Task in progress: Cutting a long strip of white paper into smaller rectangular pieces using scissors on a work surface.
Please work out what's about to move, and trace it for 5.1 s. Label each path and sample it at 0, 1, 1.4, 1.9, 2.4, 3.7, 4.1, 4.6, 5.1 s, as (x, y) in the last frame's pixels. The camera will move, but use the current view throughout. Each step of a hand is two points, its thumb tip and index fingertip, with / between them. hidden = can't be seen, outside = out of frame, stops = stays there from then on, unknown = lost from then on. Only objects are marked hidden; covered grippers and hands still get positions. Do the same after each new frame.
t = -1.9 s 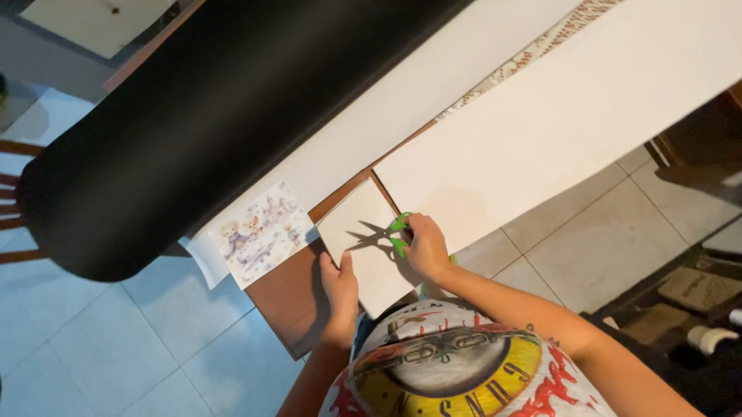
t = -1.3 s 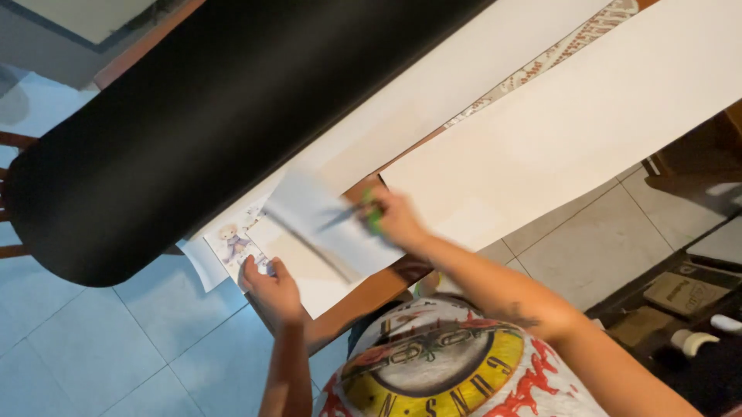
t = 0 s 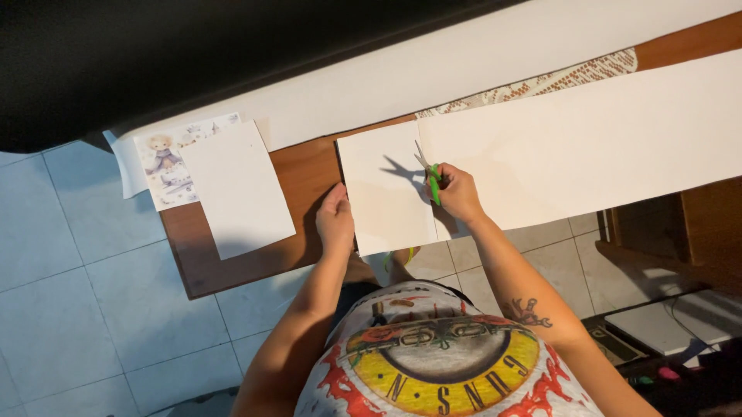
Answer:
green-handled scissors: (430, 176) (443, 186) (444, 185) (451, 183) (473, 288) (440, 267) (439, 258) (439, 249) (439, 241)
left hand: (343, 204)/(341, 188) (326, 186)/(343, 184) (359, 194)/(348, 184) (390, 213)/(349, 183) (422, 208)/(424, 174) (416, 204)/(417, 171) stops
right hand: (420, 190)/(431, 185) (423, 199)/(437, 188) (424, 197)/(437, 188) (429, 192)/(442, 185) (464, 295)/(471, 311) (430, 275)/(440, 290) (434, 273)/(437, 287) (429, 257)/(439, 280) (434, 252)/(437, 268)

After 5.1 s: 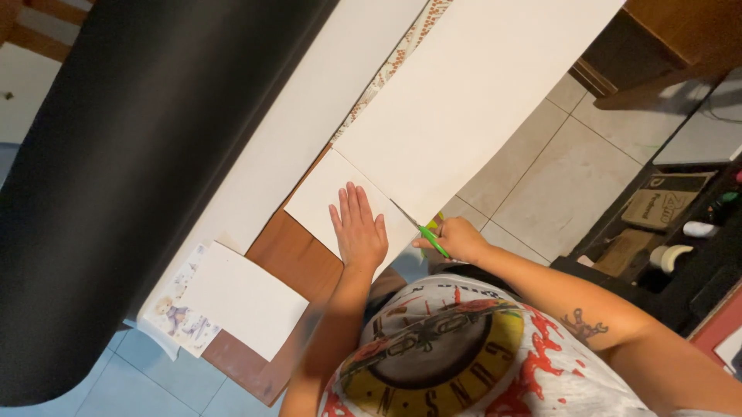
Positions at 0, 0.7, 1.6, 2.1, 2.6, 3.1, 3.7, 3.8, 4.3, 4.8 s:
green-handled scissors: (422, 231) (409, 221) (397, 209) (390, 206) (381, 198) (373, 194) (367, 185) (368, 186) (359, 182) (354, 176)
right hand: (424, 244)/(437, 253) (410, 238)/(423, 249) (402, 229)/(411, 239) (393, 223)/(405, 237) (386, 216)/(396, 229) (375, 212)/(386, 223) (369, 203)/(381, 213) (369, 199)/(383, 213) (362, 193)/(376, 208) (361, 188)/(370, 201)

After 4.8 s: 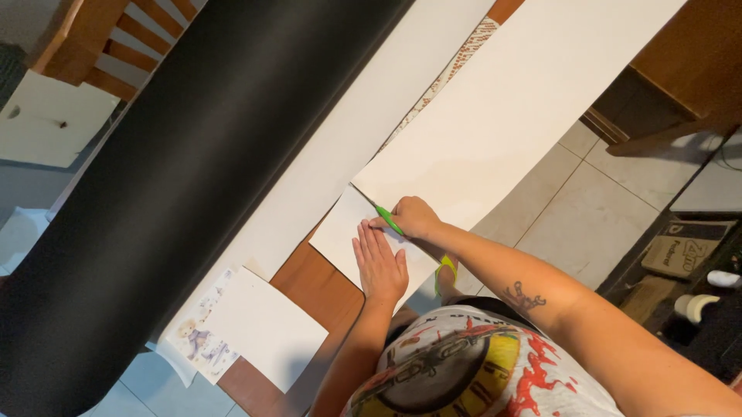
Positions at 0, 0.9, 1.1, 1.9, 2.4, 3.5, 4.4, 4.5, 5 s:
green-handled scissors: (380, 211) (371, 190) (388, 228) (315, 302) (443, 132) (401, 195) (404, 186) (413, 178) (506, 237)
white rectangular paper piece: (373, 247) (373, 247) (365, 249) (275, 309) (468, 118) (385, 214) stops
left hand: (402, 249)/(376, 227) (402, 247)/(375, 225) (371, 267)/(336, 258) (259, 338)/(229, 338) (252, 340)/(233, 352) (332, 252)/(340, 238) (329, 263)/(346, 238) (330, 264)/(346, 239) (424, 223)/(407, 200)
right hand: (387, 222)/(394, 234) (373, 206)/(386, 215) (396, 245)/(400, 227) (321, 318)/(315, 298) (435, 144)/(459, 131) (416, 211)/(411, 187) (406, 202)/(412, 179) (404, 201)/(421, 173) (499, 251)/(513, 263)

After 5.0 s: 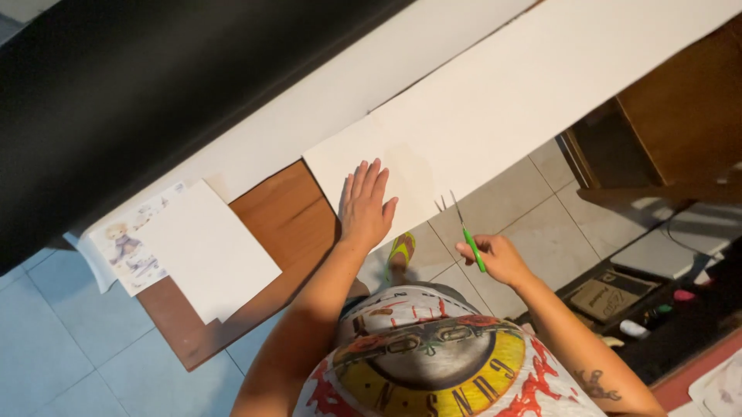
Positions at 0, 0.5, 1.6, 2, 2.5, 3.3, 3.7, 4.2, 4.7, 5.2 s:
green-handled scissors: (467, 235) (450, 253) (433, 233) (434, 232) (431, 224) (421, 210) (415, 200) (413, 193) (410, 186) (407, 180)
right hand: (457, 246)/(466, 261) (439, 262)/(452, 274) (430, 251)/(442, 260) (428, 244)/(442, 258) (427, 239)/(439, 252) (412, 220)/(430, 237) (414, 218)/(424, 231) (413, 213)/(422, 227) (413, 206)/(416, 219) (408, 198)/(410, 211)

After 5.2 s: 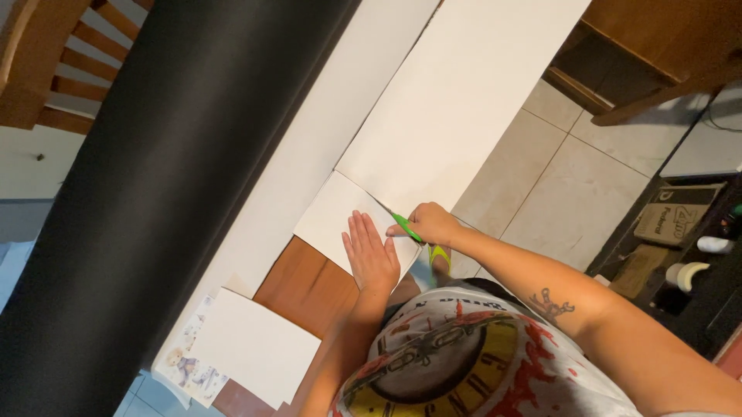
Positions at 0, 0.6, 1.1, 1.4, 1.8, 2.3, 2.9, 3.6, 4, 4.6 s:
green-handled scissors: (395, 217) (388, 212) (380, 206) (375, 203) (368, 198) (360, 195) (353, 192) (382, 203) (389, 218) (278, 308)
white rectangular paper piece: (356, 235) (356, 235) (356, 235) (356, 235) (356, 235) (356, 235) (356, 235) (359, 235) (362, 255) (268, 337)
left hand: (388, 238)/(366, 216) (390, 239)/(366, 216) (391, 239)/(366, 217) (391, 239)/(367, 217) (391, 238)/(368, 217) (392, 238)/(367, 217) (391, 238)/(368, 216) (358, 255)/(325, 260) (347, 275)/(328, 273) (255, 356)/(236, 362)
right hand: (403, 234)/(411, 243) (391, 225)/(402, 237) (382, 216)/(396, 228) (379, 213)/(394, 224) (371, 210)/(387, 220) (365, 207)/(379, 217) (358, 205)/(372, 213) (386, 222)/(387, 200) (381, 244)/(386, 220) (293, 321)/(278, 303)

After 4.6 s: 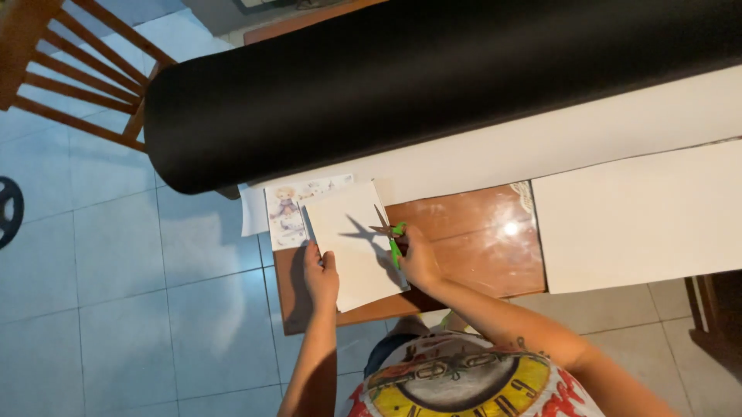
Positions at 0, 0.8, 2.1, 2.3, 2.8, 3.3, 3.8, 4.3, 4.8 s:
green-handled scissors: (392, 234) (352, 245) (623, 225) (668, 225) (666, 251) (605, 223) (594, 223) stops
long white paper strip: (643, 217) (643, 217) outside outside outside outside outside outside outside
white rectangular paper piece: (357, 247) (340, 244) (582, 229) (601, 226) (601, 226) (586, 229) (579, 229) (585, 229) (576, 228)
white rectangular paper piece: hidden (363, 212) (348, 245) stops
left hand: (332, 251)/(312, 241) (331, 252)/(302, 243) (506, 240)/(499, 249) (519, 296)/(511, 284) (516, 255)/(506, 258) (522, 234)/(511, 229) (521, 239)/(523, 235) (538, 236)/(536, 232) (546, 239)/(529, 228)
right hand: (394, 253)/(395, 230) (368, 258)/(368, 239) (621, 238)/(625, 227) (647, 237)/(674, 225) (638, 251)/(663, 238) (602, 240)/(625, 224) (597, 241)/(614, 220) stops

